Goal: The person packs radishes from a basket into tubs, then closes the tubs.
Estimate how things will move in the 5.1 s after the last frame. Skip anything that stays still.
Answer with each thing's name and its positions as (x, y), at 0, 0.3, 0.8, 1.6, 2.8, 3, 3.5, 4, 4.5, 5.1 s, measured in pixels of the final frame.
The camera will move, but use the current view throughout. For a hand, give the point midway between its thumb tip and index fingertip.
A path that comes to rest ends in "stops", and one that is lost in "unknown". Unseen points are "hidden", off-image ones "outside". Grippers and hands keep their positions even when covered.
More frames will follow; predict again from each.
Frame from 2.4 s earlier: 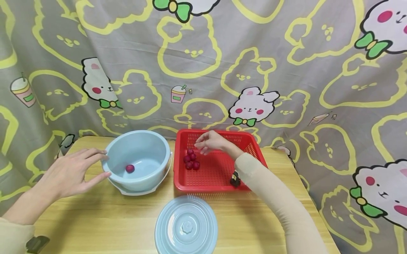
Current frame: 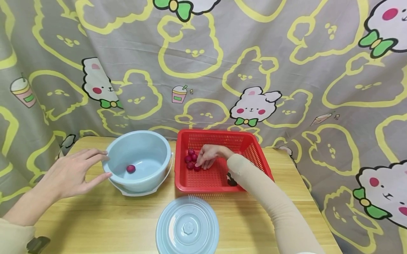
red radish: (198, 167) (199, 165) (200, 157) (196, 150) (172, 143) (166, 143) (151, 147) (145, 150) (145, 152) (157, 168)
right hand: (197, 167) (198, 165) (200, 158) (195, 148) (173, 142) (166, 141) (151, 145) (144, 150) stops

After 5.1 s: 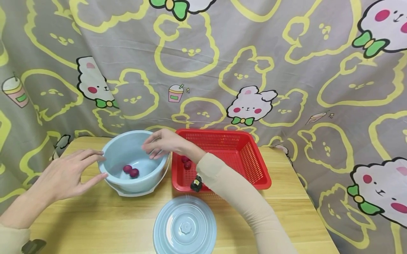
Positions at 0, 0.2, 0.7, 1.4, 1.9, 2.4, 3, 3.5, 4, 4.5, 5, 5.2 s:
right hand: (142, 148) (143, 149) (152, 148) (174, 143) (185, 141) (194, 141) (195, 149) (194, 153) (191, 155) (191, 157) stops

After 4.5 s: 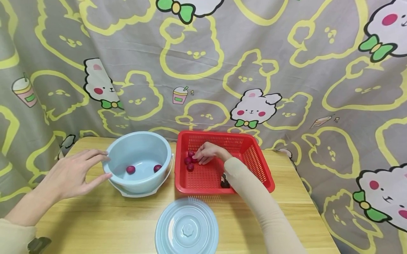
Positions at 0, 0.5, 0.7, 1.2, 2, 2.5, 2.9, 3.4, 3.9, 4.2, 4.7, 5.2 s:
red radish: (195, 159) (194, 160) (196, 159) (198, 155) (197, 149) (193, 144) (187, 142) (172, 141) (155, 146) (149, 147) (145, 150) (135, 177)
right hand: (194, 159) (193, 160) (194, 160) (197, 155) (196, 148) (191, 144) (185, 142) (171, 142) (154, 147) (147, 147) (143, 151) (144, 151)

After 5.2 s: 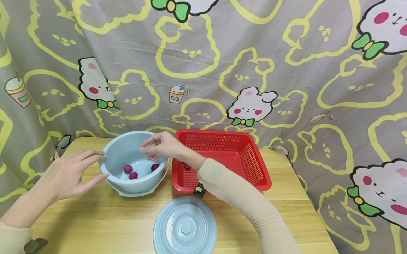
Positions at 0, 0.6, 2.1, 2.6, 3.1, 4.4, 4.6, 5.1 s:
right hand: (141, 150) (143, 149) (180, 137) (186, 137) (191, 140) (189, 152) (188, 152) (185, 153)

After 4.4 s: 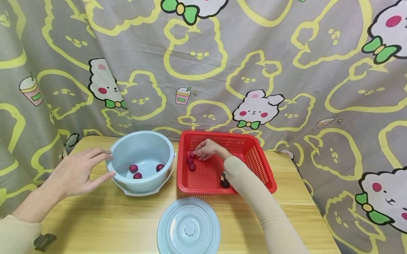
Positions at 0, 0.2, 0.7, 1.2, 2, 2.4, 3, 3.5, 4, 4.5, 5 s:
red radish: (192, 155) (192, 155) (191, 154) (191, 154) (190, 154) (191, 154) (192, 150) (192, 145) (187, 142) (180, 141) (171, 142)
right hand: (194, 153) (193, 153) (190, 155) (189, 156) (189, 155) (189, 155) (192, 151) (191, 146) (187, 143) (180, 142) (171, 142)

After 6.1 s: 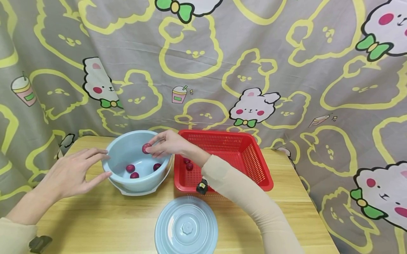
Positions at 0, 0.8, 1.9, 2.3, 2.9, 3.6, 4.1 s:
red radish: (146, 149) (148, 164) stops
right hand: (146, 150) (146, 150) (149, 148) (159, 146) (177, 142) (188, 145) (190, 151)

